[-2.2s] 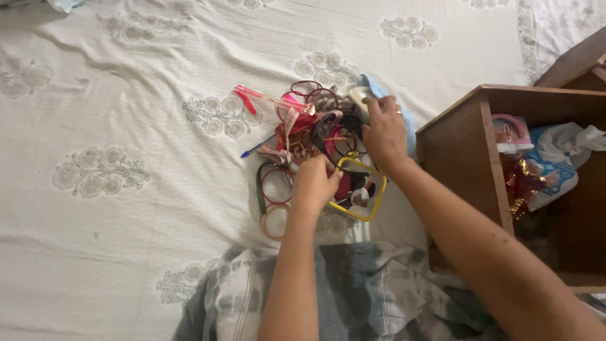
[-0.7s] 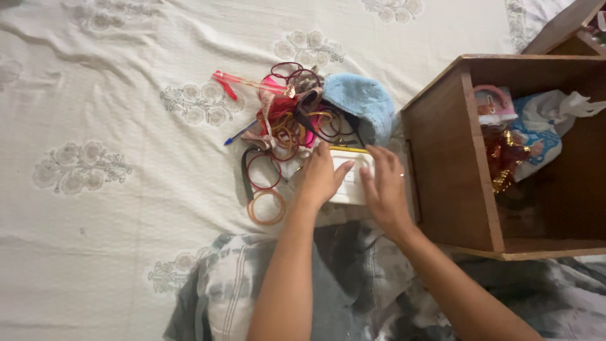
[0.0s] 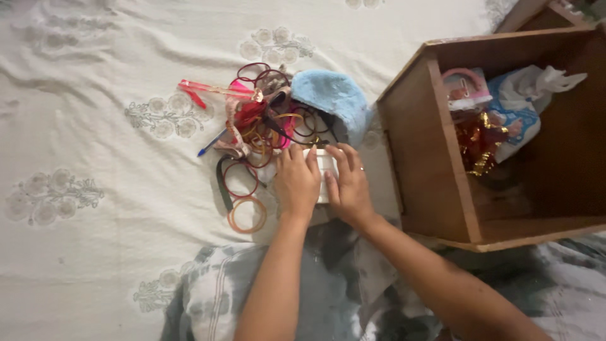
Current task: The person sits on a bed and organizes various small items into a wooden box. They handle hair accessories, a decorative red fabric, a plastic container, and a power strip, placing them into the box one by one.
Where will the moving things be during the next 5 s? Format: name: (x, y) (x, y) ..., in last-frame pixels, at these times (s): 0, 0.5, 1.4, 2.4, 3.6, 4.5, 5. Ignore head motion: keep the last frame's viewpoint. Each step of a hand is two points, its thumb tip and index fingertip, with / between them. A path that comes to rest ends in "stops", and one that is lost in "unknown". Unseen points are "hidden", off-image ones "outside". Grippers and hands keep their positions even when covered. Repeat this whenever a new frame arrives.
white square lid: (320, 175) (322, 185) (501, 139) (455, 134) hidden (464, 143) (464, 143)
yellow-rimmed plastic container: (320, 179) (321, 190) (496, 154) (453, 139) hidden (460, 150) (460, 150)
jump rope with pink handles: (271, 85) (271, 85) (271, 85) (271, 85) (285, 90) (465, 71) outside
clear packet of red sticks: (218, 91) (218, 91) (218, 91) (218, 91) (218, 91) (227, 118) (292, 160)
left hand: (314, 150)/(302, 153) (325, 169)/(309, 169) (544, 84)/(540, 80) (454, 112)/(457, 83) (296, 129)/(259, 81) (252, 130)/(248, 120) (362, 114)/(352, 127)
right hand: (327, 172)/(330, 147) (327, 181)/(337, 159) (524, 134)/(504, 133) (473, 135)/(474, 113) (291, 102)/(293, 82) (497, 57)/(482, 35) outside

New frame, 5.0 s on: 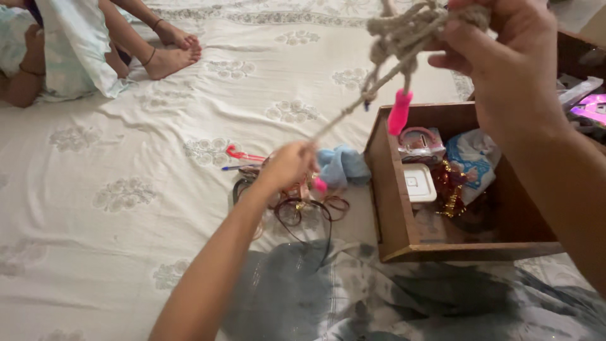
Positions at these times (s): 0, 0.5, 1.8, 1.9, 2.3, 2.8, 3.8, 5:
jump rope with pink handles: (407, 38) (385, 128) (407, 141) (411, 150) (553, 145) (516, 136) (445, 112) (444, 187)
left hand: (316, 146)/(315, 158) (395, 152)/(395, 137) (308, 141)/(300, 148) (285, 144)/(283, 154) (460, 211)/(424, 131) (407, 94)/(386, 123) (275, 71)/(290, 73) (408, 113)/(418, 134)
right hand: (454, 24)/(451, 14) (398, 127)/(381, 99) (560, 176)/(553, 178) outside/(597, 174) (587, 151)/(582, 151) outside (543, 138)/(522, 141) (432, 235)/(431, 178)

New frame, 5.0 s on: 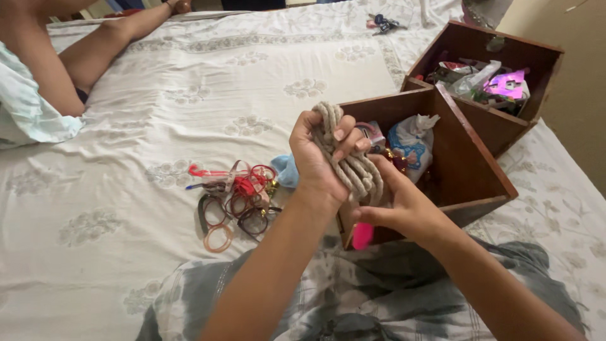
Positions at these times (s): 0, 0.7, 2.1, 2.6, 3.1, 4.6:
jump rope with pink handles: (352, 166) (391, 146) (395, 170) (379, 196) (379, 214) hidden
chain of linked bangles: (254, 201) (254, 201) (254, 201) (254, 201) (254, 201) (274, 209)
left hand: (319, 109)/(327, 126) (377, 125)/(381, 126) (372, 142)/(372, 135) (361, 164)/(373, 145) (368, 168)/(370, 147) (256, 211)/(254, 196)
right hand: (357, 208)/(353, 162) (397, 168)/(399, 145) (403, 185)/(388, 158) (374, 205)/(369, 188) (385, 212)/(374, 205) (285, 203)/(274, 193)

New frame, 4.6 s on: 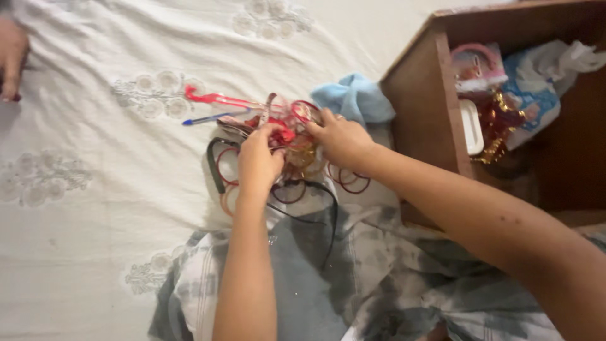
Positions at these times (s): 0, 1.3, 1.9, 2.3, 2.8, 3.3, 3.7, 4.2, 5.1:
chain of linked bangles: (308, 152) (350, 117) (337, 120) (338, 116) (283, 122) (293, 99) (255, 83) (183, 77) outside
pale pink measuring tape: (251, 121) (232, 116) (232, 126) (254, 141) stops
red ribbon: (280, 134) (199, 106) (219, 148) (214, 159) stops
clear packet of red sticks: (227, 100) (217, 77) (277, 128) (277, 141) stops
left hand: (283, 153)/(281, 131) (214, 102)/(221, 96) (302, 134)/(246, 98) (342, 133)/(330, 108) (251, 112)/(259, 96) (259, 71)/(271, 28) (151, 12)/outside outside outside
right hand: (325, 146)/(309, 128) (397, 40)/(391, 38) (345, 79)/(341, 51) (342, 73)/(326, 54) (313, 142)/(312, 97) (323, 163)/(296, 141) (297, 182)/(283, 180) (353, 90)/(346, 108) unknown

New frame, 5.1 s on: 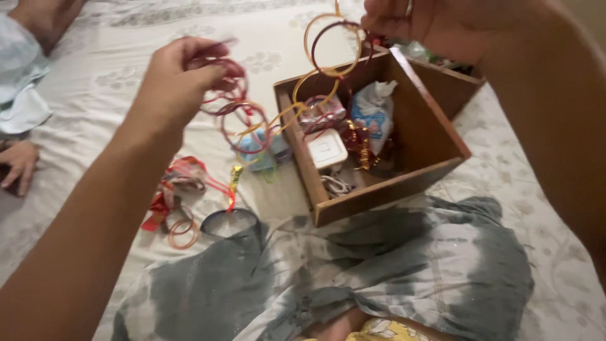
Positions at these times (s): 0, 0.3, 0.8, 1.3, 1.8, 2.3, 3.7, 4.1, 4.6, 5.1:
chain of linked bangles: (279, 104) (367, 80) (408, 119) (397, 157) (399, 172) stops
pale pink measuring tape: (185, 178) (185, 178) (185, 178) (185, 178) (185, 178) (185, 178) (195, 169) (217, 138) (285, 43) (326, 138)
red ribbon: (163, 199) (163, 199) (163, 199) (163, 199) (163, 199) (163, 199) (159, 180) (184, 167) (184, 219) (184, 219)
left hand: (230, 68)/(229, 55) (366, 30)/(367, 26) (411, 102)/(407, 96) (403, 144)/(400, 139) (397, 158)/(385, 154) (371, 149)/(374, 138) (162, 201)/(154, 197) (193, 177)/(165, 152) (259, 135)/(265, 137) (327, 118)/(321, 118)

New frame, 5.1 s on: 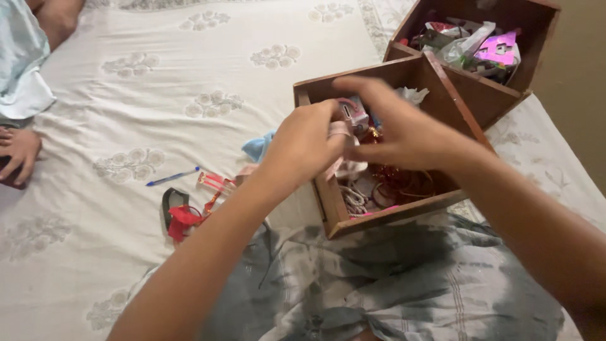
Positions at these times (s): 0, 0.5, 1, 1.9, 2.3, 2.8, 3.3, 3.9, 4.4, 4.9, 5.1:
pale pink measuring tape: (341, 147) (376, 104) (381, 66) (415, 107) (359, 164) (376, 118) (374, 104) (404, 141) (402, 153) (373, 153) (381, 142)
left hand: (342, 123)/(336, 122) (307, 130)/(312, 149) (403, 76)/(436, 54) (372, 165)/(363, 177) (386, 103)/(418, 129) (376, 87)/(412, 100) (375, 62)/(410, 77) (366, 123)/(362, 131) (404, 178)/(399, 207) (382, 118)/(408, 143) (389, 104)/(424, 124)
right hand: (351, 141)/(343, 85) (423, 86)/(409, 90) (354, 119)/(336, 112) (443, 12)/(455, 41) (339, 170)/(335, 180) (351, 147)/(364, 108) (357, 140)/(346, 132) (447, 134)/(442, 147) (409, 106)/(405, 106) (394, 161)/(383, 131) (366, 161)/(355, 149)

